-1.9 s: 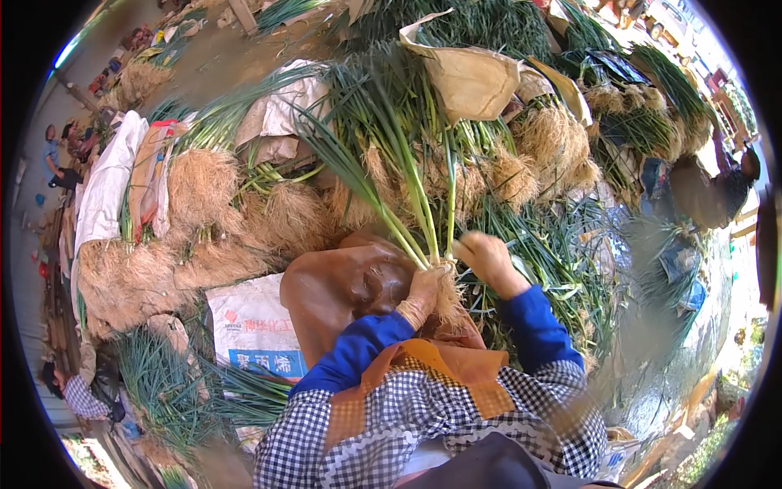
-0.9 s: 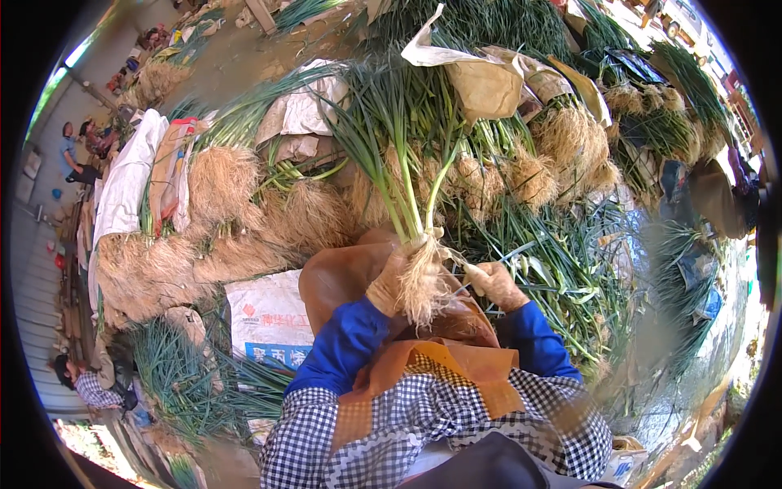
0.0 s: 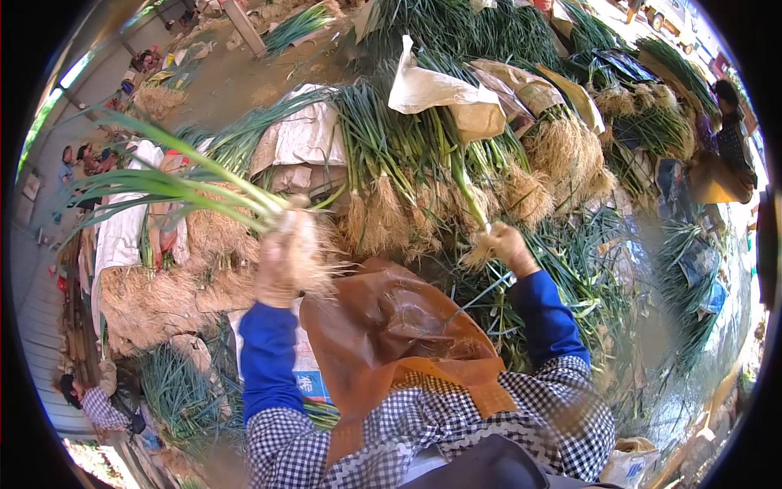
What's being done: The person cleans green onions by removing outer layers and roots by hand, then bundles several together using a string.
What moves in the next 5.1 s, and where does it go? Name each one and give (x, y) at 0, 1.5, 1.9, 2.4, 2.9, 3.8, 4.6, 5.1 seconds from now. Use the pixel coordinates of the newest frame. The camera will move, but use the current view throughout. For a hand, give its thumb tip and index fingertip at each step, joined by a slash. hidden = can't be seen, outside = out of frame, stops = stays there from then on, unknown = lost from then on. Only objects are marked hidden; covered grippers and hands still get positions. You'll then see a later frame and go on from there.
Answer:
bunch of green onions: (220, 196) (402, 249) (396, 250) (392, 251) (393, 256) (347, 255) (367, 241) (372, 255)
left hand: (288, 217)/(304, 206) (460, 296)/(466, 288) (456, 296)/(464, 290) (457, 296)/(464, 287) (448, 296)/(459, 289) (377, 289)/(409, 272) (424, 271)/(434, 261) (460, 290)/(462, 277)
right hand: (484, 229)/(485, 232) (462, 233)/(457, 233) (468, 229)/(458, 235) (471, 228)/(460, 230) (500, 342)/(507, 334) (488, 236)/(490, 235) (481, 254)/(471, 255) (447, 228)/(467, 223)

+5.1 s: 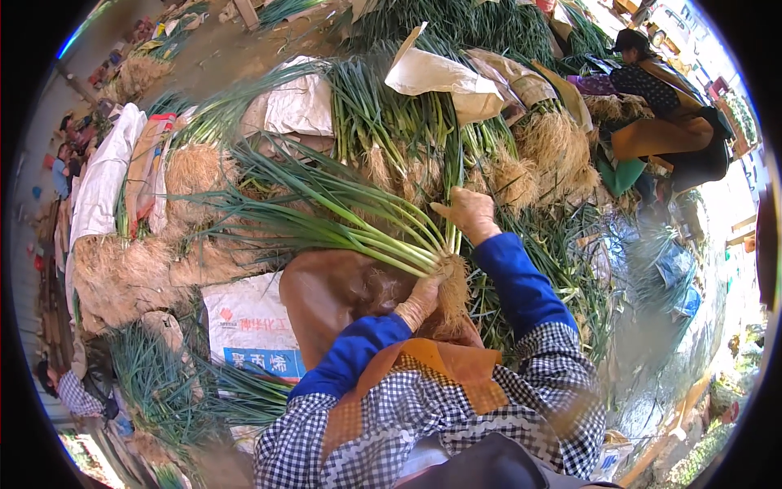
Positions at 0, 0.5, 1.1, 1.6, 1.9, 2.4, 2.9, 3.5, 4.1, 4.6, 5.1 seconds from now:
left hand: (449, 267)/(451, 254) (450, 262)/(459, 252) (453, 265)/(465, 256) (436, 252)/(444, 244) (439, 259)/(441, 247) (454, 264)/(457, 254) (443, 264)/(447, 252) (439, 260)/(448, 254) (433, 259)/(442, 254) (440, 270)/(440, 255) (431, 263)/(432, 245)
right hand: (439, 205)/(459, 201) (487, 244)/(489, 253) (508, 257)/(499, 268) (571, 302)/(577, 302) (452, 221)/(467, 212) (444, 226)/(454, 225) (454, 190)/(452, 197) (515, 267)/(526, 263) (514, 302)/(526, 303) (436, 288)/(449, 288) (449, 243)/(456, 242)

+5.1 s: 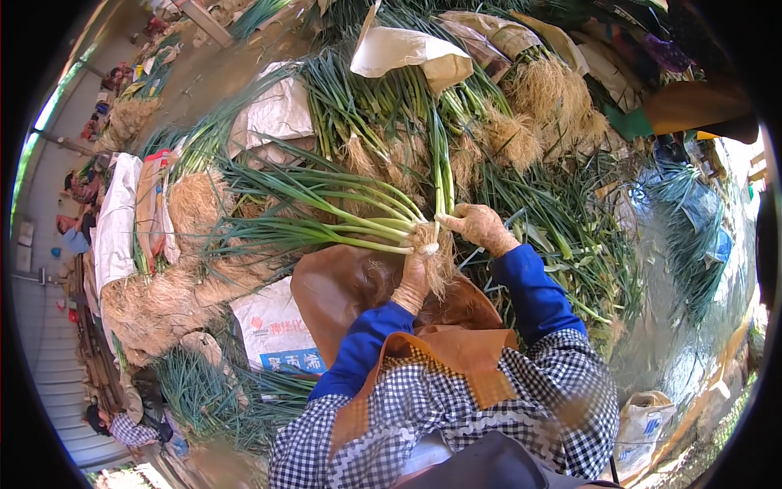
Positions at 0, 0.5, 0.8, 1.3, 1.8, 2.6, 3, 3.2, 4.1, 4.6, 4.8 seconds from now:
left hand: (433, 244)/(432, 225) (441, 248)/(438, 228) (438, 247)/(438, 231) (436, 244)/(439, 228) (437, 248)/(447, 232) (436, 249)/(442, 233) (439, 246)/(441, 231) (438, 250)/(441, 231) (421, 233)/(437, 234) (446, 256)/(448, 239) (441, 257)/(442, 240)
right hand: (445, 222)/(455, 218) (449, 235)/(451, 218) (453, 267)/(455, 273) (446, 185)/(454, 185) (461, 183)/(448, 173) (465, 230)/(465, 229) (496, 242)/(500, 242) (454, 251)/(451, 256) (577, 235)/(583, 238) (460, 238)/(463, 250) (502, 280)/(506, 285)

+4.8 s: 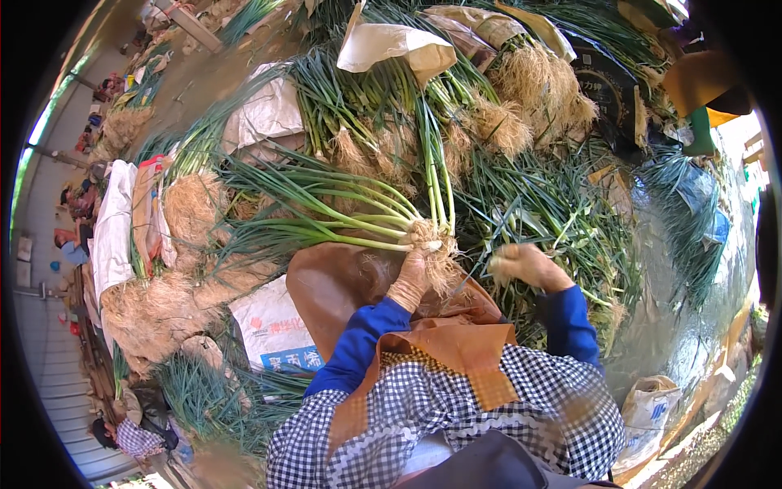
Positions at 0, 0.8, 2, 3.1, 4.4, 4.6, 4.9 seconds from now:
left hand: (436, 245)/(437, 228) (448, 241)/(454, 231) (438, 244)/(444, 228) (436, 252)/(441, 241) stops
right hand: (498, 264)/(502, 270) (442, 214)/(448, 216) (449, 197)/(431, 202) (444, 252)/(452, 245) (450, 283)/(449, 281) (495, 268)/(495, 259) (450, 271)/(444, 265)

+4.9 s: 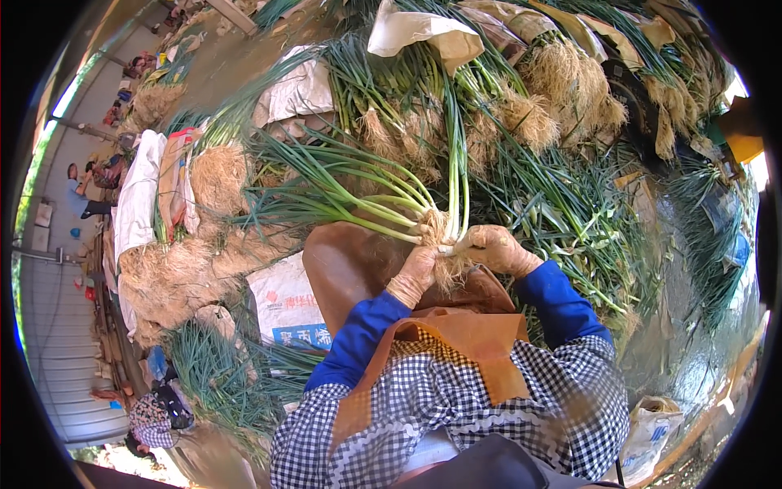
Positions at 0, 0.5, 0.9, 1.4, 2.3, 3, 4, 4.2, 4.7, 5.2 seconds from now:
bunch of green onions: (364, 199) (321, 151) (257, 162) (135, 310) (325, 362) (328, 362) hidden hidden hidden hidden
left hand: (447, 248)/(452, 232) (272, 186)/(325, 161) (129, 216)/(153, 182) (66, 396)/(57, 367) (384, 352)/(372, 346) (370, 383)/(373, 388) (311, 313)/(312, 318) (323, 237)/(328, 230) (442, 209)/(431, 201) (448, 220)/(442, 214)
right hand: (463, 262)/(457, 256) (427, 189)/(417, 168) (333, 120)/(319, 156) (507, 149)/(502, 158) (516, 176)/(516, 184) (497, 196)/(496, 208) (393, 115)/(407, 110) (387, 123)/(404, 118) (434, 183)/(434, 192) (462, 179)/(479, 160)

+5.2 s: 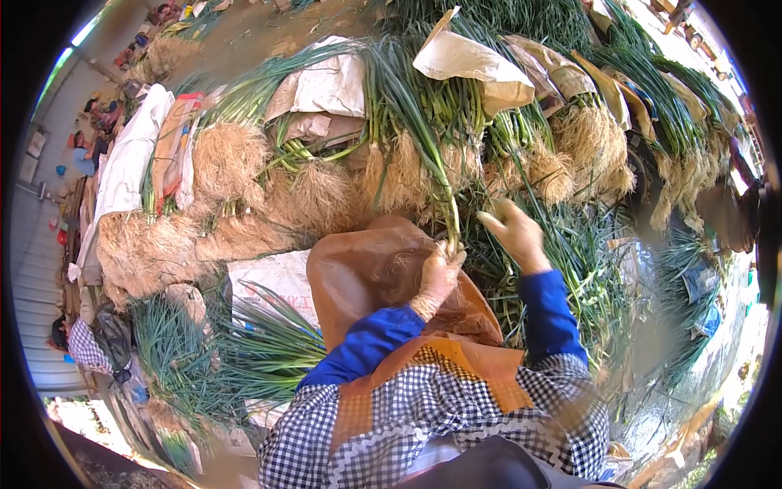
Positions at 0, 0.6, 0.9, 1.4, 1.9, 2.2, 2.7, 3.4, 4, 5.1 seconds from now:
small handful of green onions: (437, 174) (452, 178) (453, 177) (441, 166) (422, 178) (426, 181) (428, 182) (433, 184) (414, 166) (416, 227)
left hand: (462, 252)/(457, 244) (471, 251)/(466, 245) (459, 245)/(459, 234) (444, 245)/(444, 234) (441, 248)/(451, 237) (442, 245)/(446, 244) (437, 239)/(448, 241) (441, 248)/(440, 244) (392, 221)/(406, 226) (449, 272)/(466, 273)
right hand: (488, 218)/(506, 204) (468, 207)/(483, 218) (467, 214)/(481, 227) (449, 194)/(449, 199) (446, 196)/(448, 202) (460, 216)/(457, 232) (503, 238)/(506, 230) (448, 240)/(461, 248) (557, 261)/(560, 260) (496, 276)/(507, 280)

